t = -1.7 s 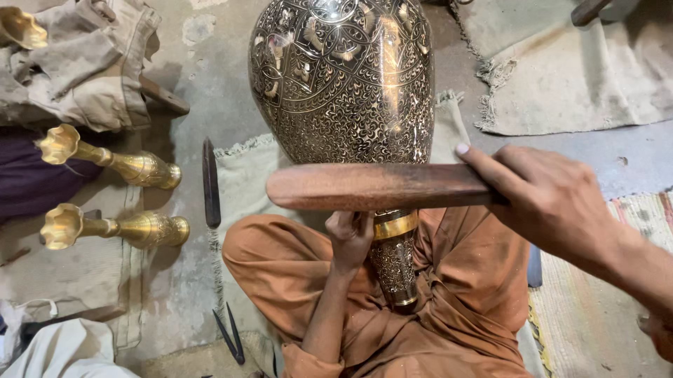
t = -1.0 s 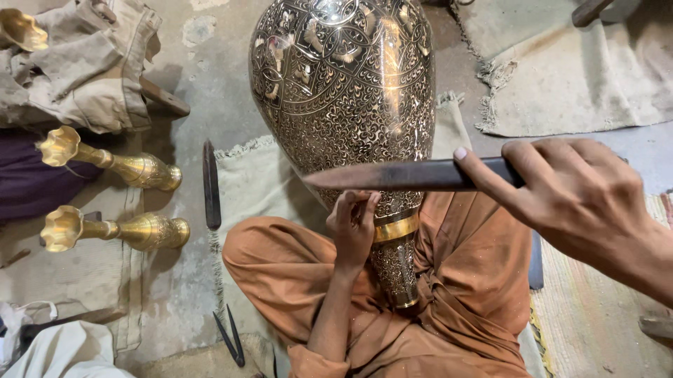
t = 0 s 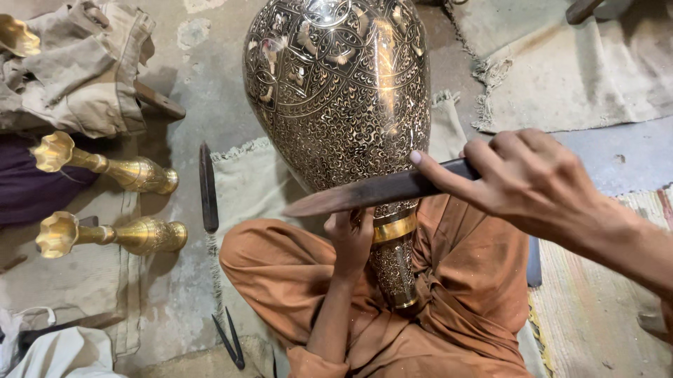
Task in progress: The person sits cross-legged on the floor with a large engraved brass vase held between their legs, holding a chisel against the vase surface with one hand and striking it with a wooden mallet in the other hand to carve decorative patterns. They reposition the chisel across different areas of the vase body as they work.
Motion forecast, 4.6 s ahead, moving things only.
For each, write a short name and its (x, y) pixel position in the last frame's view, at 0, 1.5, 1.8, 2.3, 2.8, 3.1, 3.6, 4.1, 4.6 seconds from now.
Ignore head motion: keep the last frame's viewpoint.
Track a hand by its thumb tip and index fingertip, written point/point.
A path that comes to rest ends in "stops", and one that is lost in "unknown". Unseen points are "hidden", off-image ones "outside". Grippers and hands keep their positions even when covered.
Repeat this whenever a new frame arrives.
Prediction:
wooden mallet stick: (405, 186) (411, 183) (411, 182) (405, 181) (375, 179) (386, 182) (367, 161) (408, 182) (385, 192)
right hand: (477, 165)/(426, 161) (476, 155)/(430, 142) (470, 162)/(432, 148) (473, 164)/(422, 146) (453, 180)/(429, 140) (460, 171)/(433, 145) (449, 173)/(446, 123) (476, 157)/(443, 133) (462, 175)/(452, 130)

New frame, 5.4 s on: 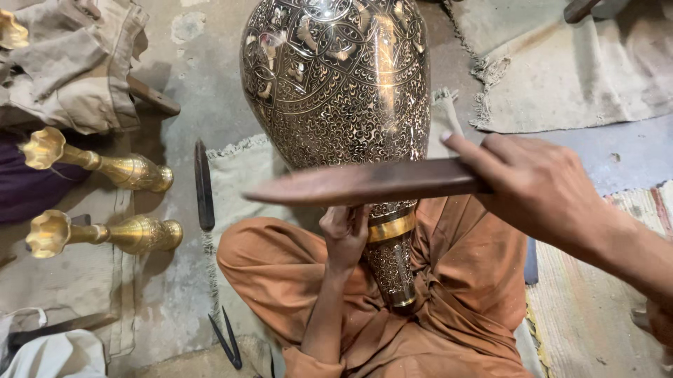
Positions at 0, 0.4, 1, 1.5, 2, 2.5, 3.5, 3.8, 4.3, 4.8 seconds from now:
wooden mallet stick: (384, 182) (409, 173) (397, 189) (401, 187) (411, 182) (431, 169) (493, 117) (462, 132) (427, 162) (540, 68)
small metal chisel: (352, 216) (353, 207) hidden hidden hidden (355, 206) (363, 191) stops
left hand: (368, 203)/(360, 196) (373, 194)/(361, 192) (370, 203)/(368, 195) (368, 204)/(363, 195) (367, 198)/(360, 196) (374, 195)/(365, 190) (380, 187)/(372, 180) (378, 187)/(370, 180) (377, 187)/(375, 179) (376, 189)/(371, 173)
right hand: (475, 178)/(454, 134) (491, 177)/(471, 137) (475, 180)/(460, 142) (473, 172)/(453, 137) (485, 157)/(444, 146) (502, 184)/(497, 133) (509, 167)/(534, 128) (511, 148)/(527, 111) (501, 158)/(477, 138) (478, 154)/(497, 136)

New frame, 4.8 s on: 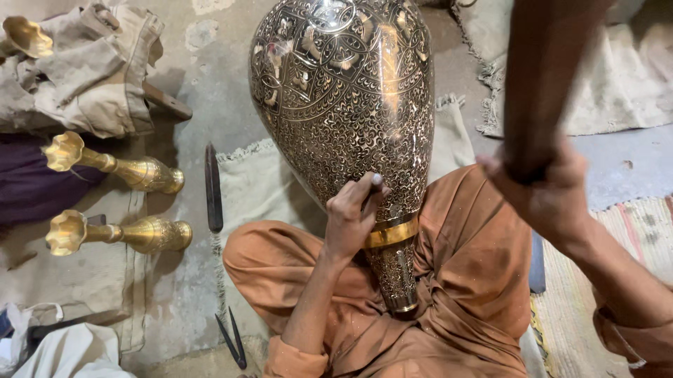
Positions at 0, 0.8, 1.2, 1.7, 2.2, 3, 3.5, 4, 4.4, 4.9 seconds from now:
wooden mallet stick: (547, 73) (467, 139) (464, 155) (449, 171) (462, 150) (430, 176) (540, 121) (430, 177) (443, 160) (440, 181)
right hand: (485, 159)/(503, 142) (488, 164)/(525, 121) (480, 177)/(489, 146) (510, 186)/(499, 156) (512, 164)/(527, 131) (504, 175)/(481, 149) (512, 161)/(548, 140) (501, 175)/(482, 151) (502, 167)/(508, 132) (502, 188)/(491, 161)

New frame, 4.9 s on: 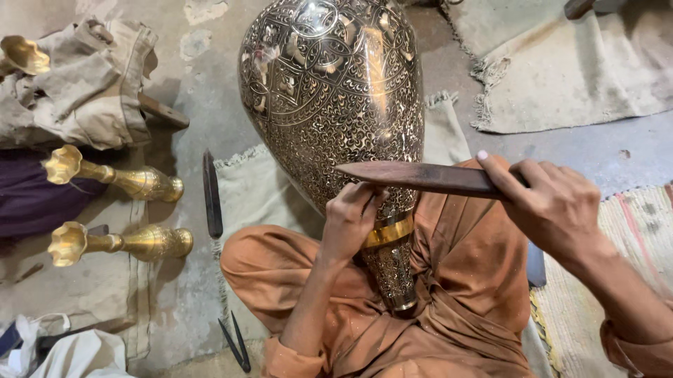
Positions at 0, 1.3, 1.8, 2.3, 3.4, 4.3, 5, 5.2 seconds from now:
wooden mallet stick: (436, 178) (413, 199) (415, 188) (414, 191) (425, 158) (423, 183) (423, 193) (392, 186)
small metal chisel: (371, 197) (368, 224) (368, 217) (368, 217) (374, 204) (360, 214) (362, 227) (362, 224)
left hand: (382, 196)/(381, 185) (380, 204)/(374, 197) (377, 206)/(372, 197) (382, 199)/(382, 197) (387, 200)/(382, 188) (375, 197)/(367, 191) (373, 204)/(368, 196) (374, 200)/(365, 190)
right hand: (499, 183)/(486, 156) (489, 184)/(457, 164) (476, 190)/(467, 146) (483, 173)/(458, 155) (481, 167)/(488, 130) (501, 167)/(472, 146) (476, 171)/(440, 158) (461, 177)/(453, 135)

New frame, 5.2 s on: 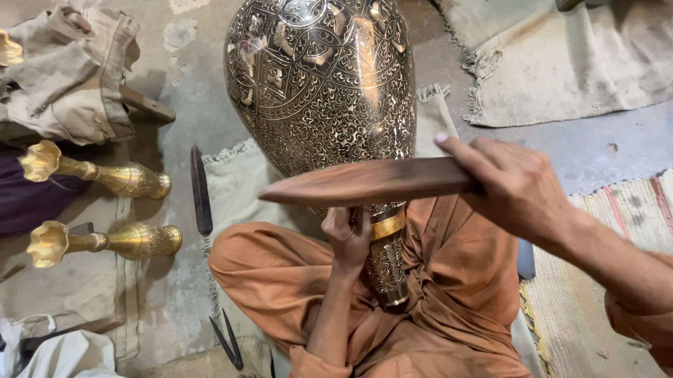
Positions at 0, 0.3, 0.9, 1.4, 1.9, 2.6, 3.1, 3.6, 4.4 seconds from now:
wooden mallet stick: (384, 181) (393, 166) (384, 176) (400, 177) (407, 158) (404, 175) (429, 182) (436, 162) (438, 184)
small metal chisel: (354, 218) (354, 214) (353, 215) (352, 213) (356, 209) (353, 213) (357, 211) (367, 196) (361, 201)
left hand: (366, 195)/(357, 185) (367, 196)/(359, 195) (367, 200)/(358, 190) (366, 197)/(358, 194) (371, 198)/(361, 193) (366, 198)/(363, 190) (370, 197)/(367, 192) (379, 187)/(376, 183) (374, 191)/(373, 185)
right hand: (453, 171)/(445, 129) (463, 172)/(465, 128) (466, 160)/(459, 118) (467, 154)/(437, 136) (460, 168)/(464, 124) (463, 155)/(433, 135) (502, 170)/(487, 139) (509, 154)/(512, 119) (515, 188)/(499, 153)

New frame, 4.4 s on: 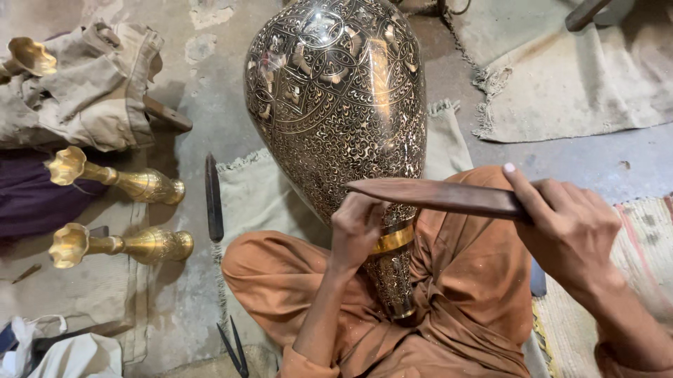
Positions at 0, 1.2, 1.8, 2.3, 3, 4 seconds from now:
wooden mallet stick: (447, 197) (559, 137) (466, 176) (472, 172) (548, 133) (443, 182)
small metal chisel: (370, 212) (313, 232) (374, 201) (375, 199) (380, 195) (386, 192)
left hand: (383, 202)/(382, 196) (333, 222)/(325, 207) (386, 202)/(383, 188) (383, 202)/(380, 182) (380, 205)/(387, 185) (384, 200)/(394, 187)
right hand: (525, 203)/(509, 168) (505, 233)/(519, 205) (500, 222)/(507, 183) (497, 193)/(525, 148) (483, 191)/(511, 148) (490, 202)/(482, 169)

